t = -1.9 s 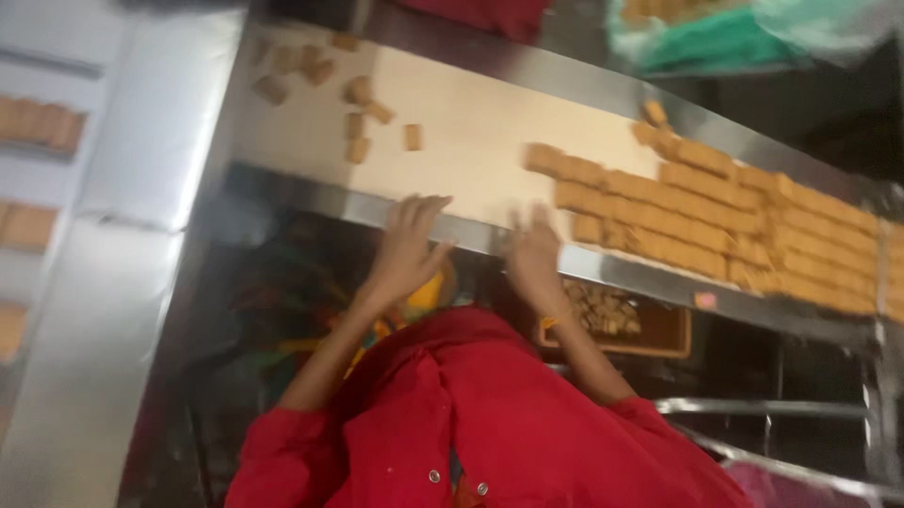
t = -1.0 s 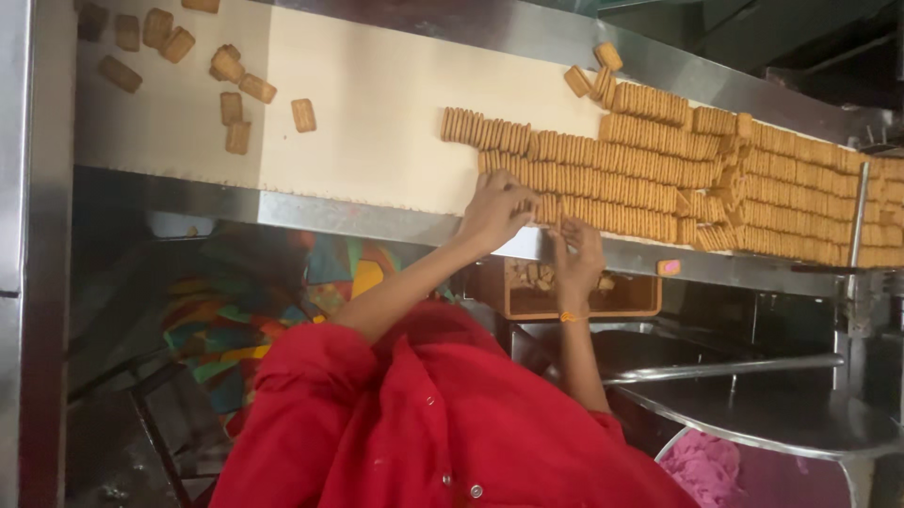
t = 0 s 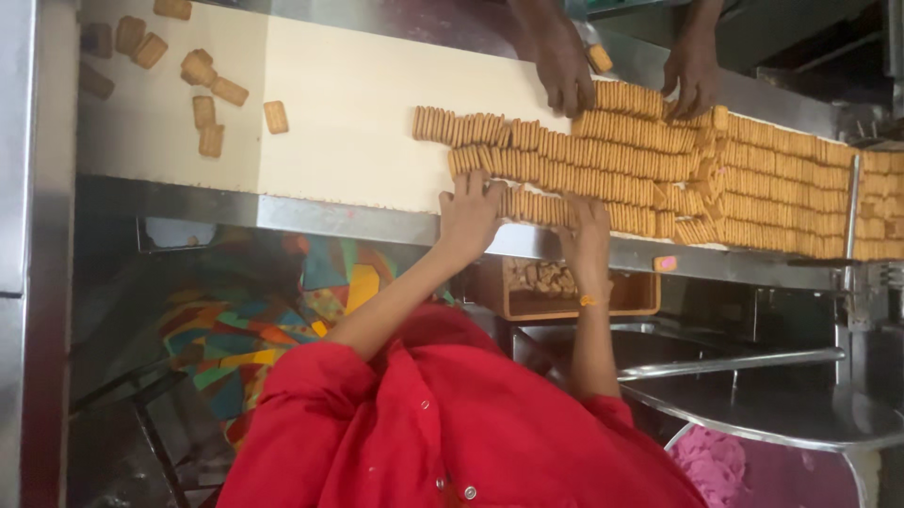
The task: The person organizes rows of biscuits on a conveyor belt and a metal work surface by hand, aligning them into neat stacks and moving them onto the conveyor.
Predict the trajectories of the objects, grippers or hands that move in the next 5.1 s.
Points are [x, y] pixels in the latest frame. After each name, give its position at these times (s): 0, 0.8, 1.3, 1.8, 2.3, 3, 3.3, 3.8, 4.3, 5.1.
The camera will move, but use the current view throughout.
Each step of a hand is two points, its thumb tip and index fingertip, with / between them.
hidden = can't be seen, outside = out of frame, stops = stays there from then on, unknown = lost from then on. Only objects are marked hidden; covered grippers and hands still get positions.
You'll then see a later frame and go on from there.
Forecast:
stack of golden biscuits: [535, 207] [255, 338] outside outside outside outside outside outside outside outside
left hand: [500, 223]/[501, 186] [406, 226]/[396, 177] outside outside outside outside outside outside outside outside
right hand: [551, 229]/[559, 195] [510, 230]/[535, 207] [3, 388]/outside outside outside outside outside outside outside outside

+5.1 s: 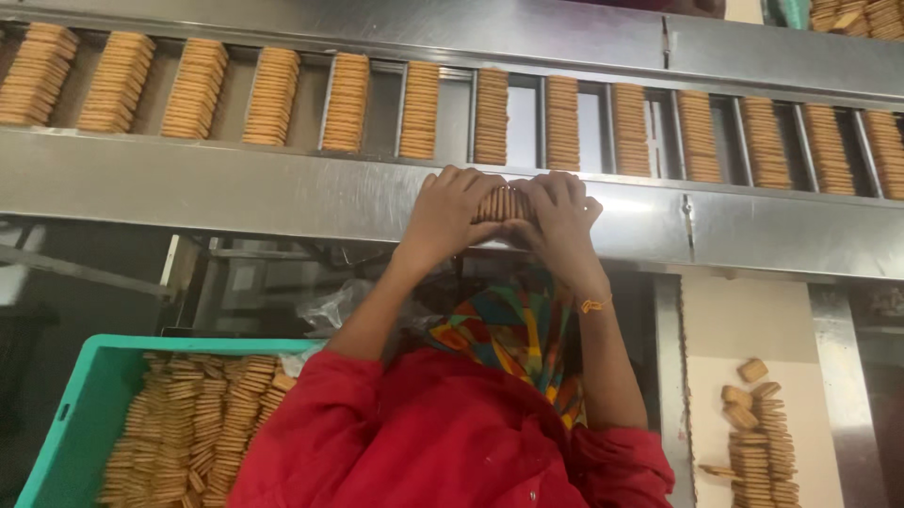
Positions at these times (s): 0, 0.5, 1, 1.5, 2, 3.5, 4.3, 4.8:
stack of golden biscuits: [503, 203] [511, 203] [512, 196] [510, 196] [504, 195] [490, 206] [323, 233] [314, 169]
left hand: [502, 230]/[501, 182] [497, 226]/[495, 177] [498, 215]/[502, 175] [498, 221]/[499, 182] [502, 222]/[498, 171] [456, 233]/[482, 186] [278, 264]/[285, 234] [294, 198]/[285, 179]
right hand: [510, 225]/[517, 186] [509, 236]/[543, 164] [505, 223]/[523, 181] [506, 219]/[521, 175] [500, 219]/[519, 172] [519, 216]/[512, 177] [319, 244]/[328, 187] [277, 121]/[291, 150]

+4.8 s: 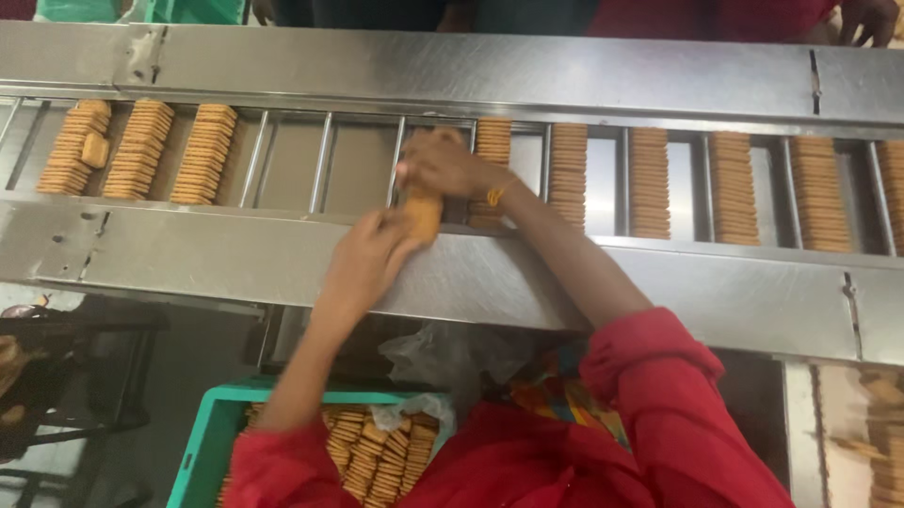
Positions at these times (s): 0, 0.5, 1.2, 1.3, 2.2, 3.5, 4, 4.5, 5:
stack of golden biscuits: [422, 205] [574, 174] [574, 174] [574, 174] hidden hidden hidden hidden hidden
small bunch of biscuits: hidden [483, 242] [597, 342] [620, 368] hidden hidden hidden hidden hidden
stack of golden biscuits: hidden hidden hidden hidden [817, 502] [779, 476] [770, 396] [507, 185] [543, 171]
left hand: [418, 243]/[410, 225] [478, 256]/[485, 237] [588, 349]/[600, 326] [607, 376]/[621, 355] [778, 457]/[835, 456] [755, 434]/[787, 437] [742, 384]/[771, 366] [496, 211]/[517, 171] [562, 136]/[573, 134]
right hand: [399, 167]/[404, 190] [551, 234]/[570, 194] [658, 218]/[685, 176] [674, 211]/[696, 179] outside outside/[826, 507] [744, 408]/[807, 392] [518, 213]/[535, 166] [519, 297]/[554, 244]

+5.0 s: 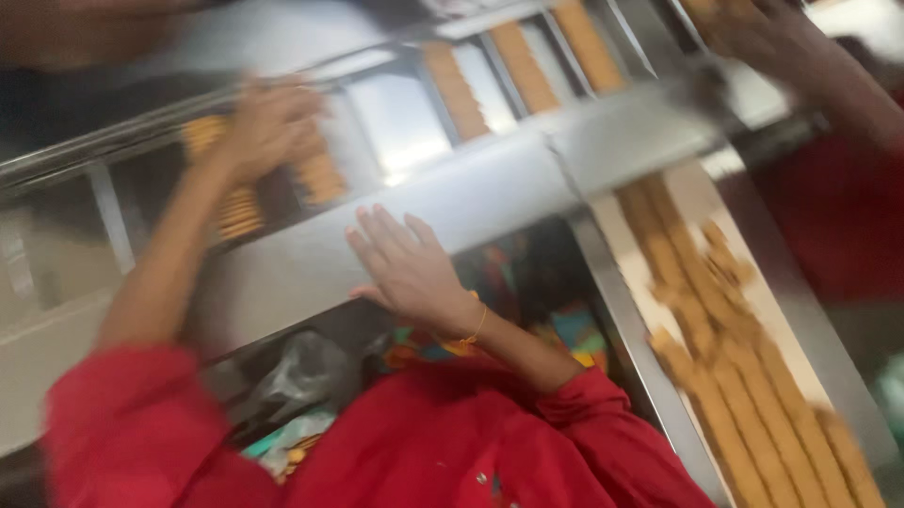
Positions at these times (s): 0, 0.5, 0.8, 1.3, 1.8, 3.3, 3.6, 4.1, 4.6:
stack of golden biscuits: hidden [622, 213] [624, 232] [589, 228] [577, 213] hidden hidden hidden hidden
stack of golden biscuits: hidden hidden hidden hidden hidden [692, 339] [679, 328] [683, 335] [665, 332]
left hand: [310, 121]/[324, 113] [583, 230]/[610, 210] [586, 193]/[592, 186] [546, 205]/[556, 190] [550, 217]/[559, 188] [572, 290]/[593, 260] [629, 293]/[653, 280] [629, 293]/[658, 286] [622, 309]/[648, 278]
right hand: [359, 295]/[363, 228] [609, 259]/[640, 241] [650, 272]/[676, 244] [596, 227]/[593, 214] [586, 226]/[587, 198] [604, 284]/[613, 269] [672, 359]/[729, 349] [670, 366]/[752, 374] [658, 370]/[702, 349]

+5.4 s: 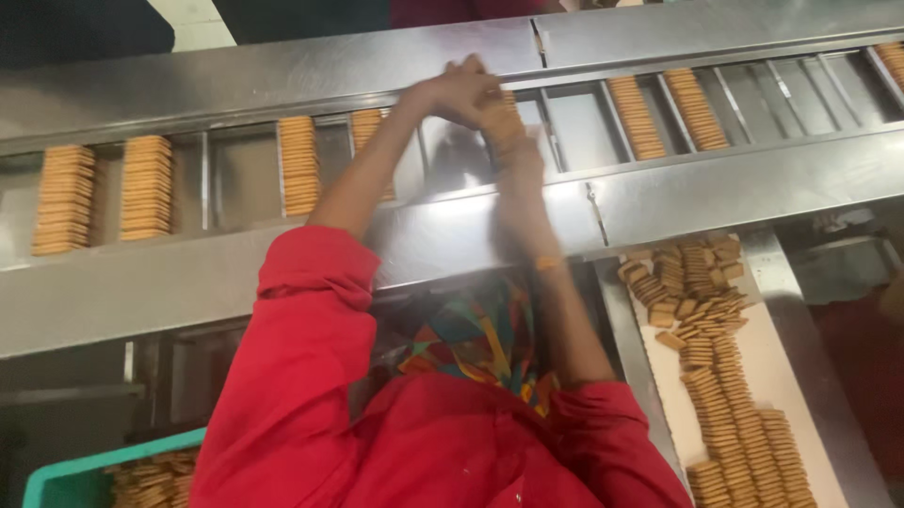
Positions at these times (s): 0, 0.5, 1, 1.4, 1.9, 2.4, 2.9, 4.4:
stack of golden biscuits: hidden hidden [684, 356] [672, 349] [642, 329] [594, 285] [380, 157] hidden
left hand: [480, 131]/[497, 93] [605, 193]/[625, 174] [663, 318]/[675, 315] [640, 311]/[654, 309] [633, 317]/[637, 311] [562, 308]/[590, 260] [389, 122]/[403, 116] [589, 355]/[616, 339]
right hand: [492, 184]/[521, 138] [532, 312]/[543, 282] [679, 392]/[717, 386] [697, 401]/[709, 384] [635, 341]/[662, 323] [585, 312]/[614, 271] [380, 222]/[380, 180] [597, 368]/[634, 339]

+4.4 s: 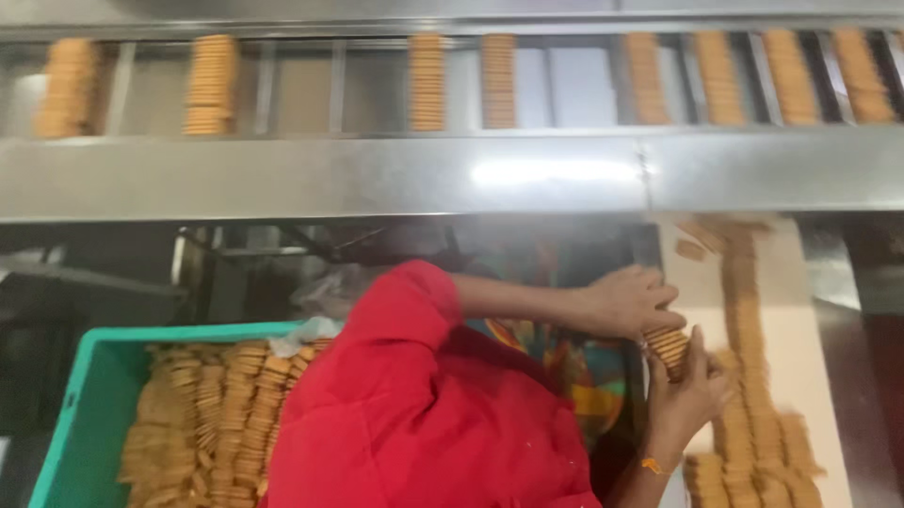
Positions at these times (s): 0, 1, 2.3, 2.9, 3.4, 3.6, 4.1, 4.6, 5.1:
stack of golden biscuits: [668, 346] [500, 100] hidden hidden hidden hidden hidden hidden hidden
stack of golden biscuits: hidden hidden [636, 241] [317, 78] [373, 50] [373, 50] [373, 50] [373, 50] hidden
single golden biscuit: hidden hidden hidden [338, 142] [390, 147] [412, 149] [477, 155] hidden hidden
left hand: [640, 339]/[673, 329] [551, 251]/[585, 225] [626, 267]/[650, 217] [376, 72]/[391, 65] [336, 118]/[343, 90] [324, 118]/[325, 78] [470, 180]/[468, 164] [474, 194]/[477, 176] [537, 232]/[545, 221]
right hand: [646, 355]/[694, 332] [526, 284]/[537, 256] [632, 271]/[678, 243] [357, 163]/[362, 114] [442, 230]/[444, 192] [446, 230]/[447, 198] [480, 166]/[485, 148] [605, 119]/[599, 116] [598, 220]/[609, 202]

